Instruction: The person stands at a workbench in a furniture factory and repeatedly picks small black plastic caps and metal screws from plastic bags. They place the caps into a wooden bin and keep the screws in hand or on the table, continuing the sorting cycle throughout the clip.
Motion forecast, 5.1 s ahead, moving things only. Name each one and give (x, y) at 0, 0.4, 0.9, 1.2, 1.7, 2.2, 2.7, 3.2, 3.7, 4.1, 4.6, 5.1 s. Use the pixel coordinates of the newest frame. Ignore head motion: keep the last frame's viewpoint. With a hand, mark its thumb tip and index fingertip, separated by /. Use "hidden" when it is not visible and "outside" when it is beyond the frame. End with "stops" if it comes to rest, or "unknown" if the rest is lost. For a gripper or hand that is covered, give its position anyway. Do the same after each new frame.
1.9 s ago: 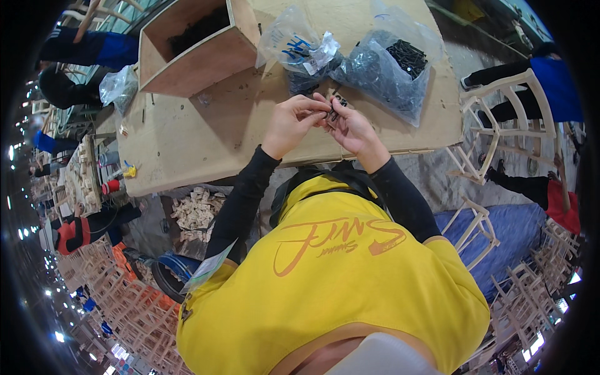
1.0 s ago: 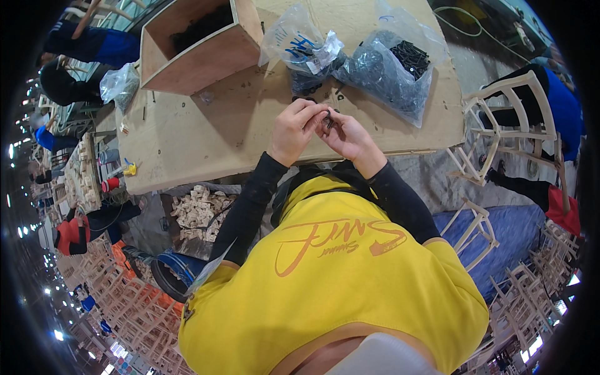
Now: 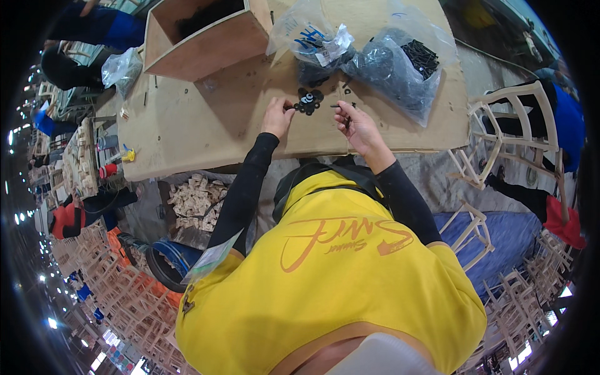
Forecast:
small bunch of black screws: (344, 116) (338, 112) (333, 112) (333, 114) (330, 113) (328, 117) (343, 100) (330, 90) (328, 96) hidden hidden hidden
black washer: (290, 108) (295, 106) (309, 101) (312, 101) (315, 102) hidden hidden hidden hidden hidden hidden hidden
left hand: (292, 110)/(289, 104) (291, 105)/(293, 103) (303, 96)/(308, 94) (307, 95)/(310, 92) (309, 97)/(310, 93) (320, 107)/(321, 100) (199, 4)/outside (321, 83)/(321, 79) (323, 86)/(321, 78) (296, 59)/(291, 55) (264, 47)/(266, 45) (312, 109)/(301, 97)
right hand: (344, 104)/(339, 104) (336, 108)/(332, 106) (329, 106)/(326, 103) (330, 107)/(326, 103) (331, 105)/(323, 105) (331, 101)/(320, 104) (351, 88)/(338, 91) (340, 89)/(331, 87) (337, 93)/(329, 92) (344, 86)/(336, 81) (405, 58)/(413, 46) (403, 61)/(407, 54)

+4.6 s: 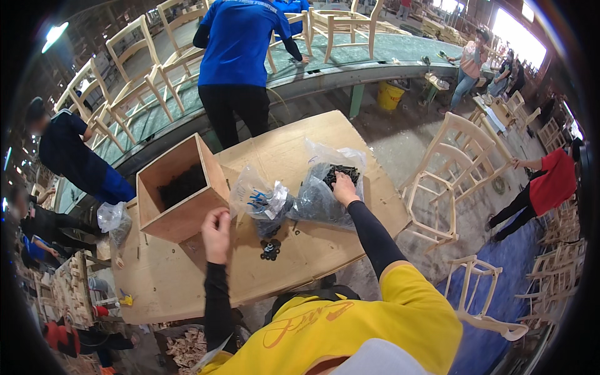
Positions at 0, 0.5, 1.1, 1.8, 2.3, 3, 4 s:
handful of black washers: hidden hidden hidden (249, 255) (261, 258) (264, 247) (263, 253)
few black screws: hidden hidden hidden (340, 179) (341, 177) (287, 235) (286, 243)
left hand: (225, 215)/(226, 214) (275, 255)/(264, 248) (270, 256)/(264, 252) (247, 247)/(251, 249) (257, 248)/(262, 247) (274, 241)/(274, 244) (275, 247)/(275, 244)
right hand: (332, 184)/(334, 171) (331, 188)/(332, 181) (331, 183)/(333, 179) (348, 167)/(343, 168) (344, 167)/(340, 167) (286, 239)/(282, 237) (284, 246)/(279, 243)

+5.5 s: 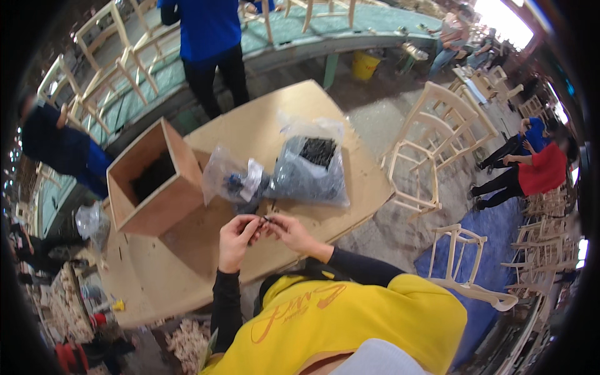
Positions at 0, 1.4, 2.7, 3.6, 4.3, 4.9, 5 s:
handful of black washers: (244, 226) (191, 205) (236, 253) (236, 253) (239, 252) (247, 232) (257, 222)
handful of black screws: hidden hidden hidden (320, 152) (335, 152) (326, 180) (319, 197)
left hand: (253, 221)/(256, 219) (185, 197)/(188, 188) (233, 244)/(236, 240) (234, 246)/(237, 242) (236, 245)/(239, 241) (260, 225)/(261, 220) (273, 214)/(273, 208)
right hand: (270, 225)/(263, 222) (279, 215)/(276, 210) (322, 166)/(318, 157) (319, 157)/(320, 151) (329, 139)/(327, 142) (315, 158)/(308, 164) (305, 172)/(299, 178)

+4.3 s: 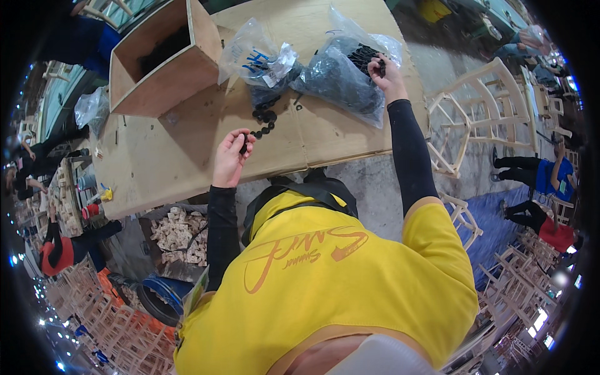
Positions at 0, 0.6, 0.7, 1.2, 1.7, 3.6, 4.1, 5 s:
handful of black washers: (243, 144) (258, 122) (274, 112) (277, 131) (263, 136) hidden hidden hidden
handful of black screws: (381, 68) (368, 90) (356, 106) (317, 144) (305, 155) (296, 155) (291, 151) (300, 142)
left hand: (241, 136)/(246, 132) (277, 116)/(280, 112) (297, 106)/(299, 101) (297, 121)/(295, 116) (283, 125)/(281, 119) (255, 124)/(257, 118) (262, 120)/(264, 118) (147, 47)/(147, 39)
right hand: (378, 53)/(375, 55) (362, 62)/(353, 65) (348, 72)/(339, 76) (310, 111)/(307, 116) (297, 125)/(294, 132) (284, 125)/(277, 138) (282, 123)/(276, 135) (295, 120)/(291, 113)

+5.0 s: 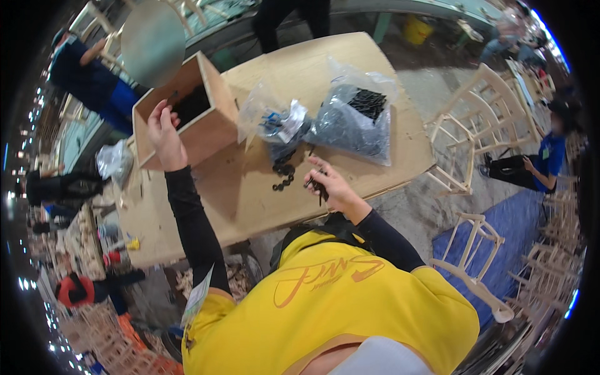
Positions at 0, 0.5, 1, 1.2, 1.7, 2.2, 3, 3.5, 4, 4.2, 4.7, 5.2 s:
handful of black washers: hidden (278, 171) (284, 179) (277, 178) (190, 126) hidden hidden hidden hidden hidden hidden hidden
handful of black screws: (320, 189) (318, 180) (321, 178) (320, 175) (325, 182) (321, 174) (314, 177) (314, 184) (316, 178) (311, 181) (312, 183) (324, 177)
left hand: (173, 110)/(172, 102) (292, 162)/(295, 157) (304, 172)/(307, 166) (296, 169)/(296, 165) (211, 115)/(211, 113) (177, 116)/(180, 106) (286, 165)/(287, 162) (187, 121)/(183, 118) (296, 172)/(299, 166) (301, 175)/(302, 169) (275, 153)/(272, 151) (268, 172)/(265, 166)
right hand: (313, 171)/(308, 165) (308, 164)/(298, 160) (307, 178)/(300, 151) (310, 170)/(301, 154) (317, 161)/(307, 160) (312, 163)/(306, 161) (298, 177)/(297, 174) (309, 173)/(300, 162) (313, 165)/(308, 160) (310, 166)/(305, 162) (311, 167)/(301, 166) (328, 168)/(326, 162)

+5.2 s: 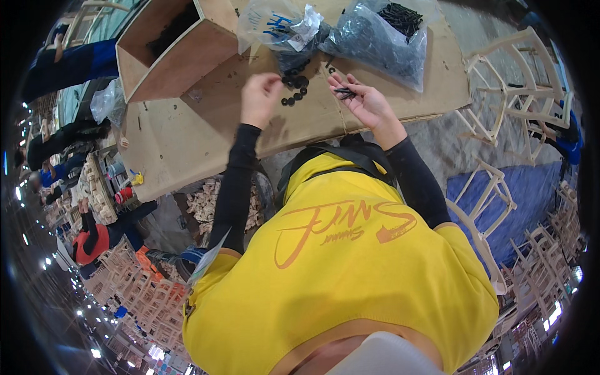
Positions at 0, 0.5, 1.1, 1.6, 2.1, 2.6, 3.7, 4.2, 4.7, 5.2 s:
handful of black screws: (345, 93) (348, 88) (376, 90) (358, 108) (349, 111) (347, 106) (348, 114) (344, 100) (335, 100) hidden
few black washers: (288, 101) (283, 101) (321, 92) (324, 88) (302, 99) (156, 57) hidden (321, 104) hidden hidden
left hand: (277, 84)/(273, 77) (288, 103)/(284, 99) (312, 90)/(318, 86) (328, 88)/(330, 83) (321, 94)/(319, 88) (172, 34)/(171, 32) (161, 37)/(161, 33) (338, 101)/(337, 97) (325, 95)/(325, 90) (192, 32)/(191, 29)
right hand: (350, 83)/(348, 76) (357, 77)/(345, 76) (384, 73)/(364, 71) (357, 82)/(341, 84) (345, 86)/(329, 90) (341, 94)/(334, 79) (343, 100)/(334, 94) (349, 90)/(341, 90) (335, 90)/(322, 90) (395, 16)/(396, 8)

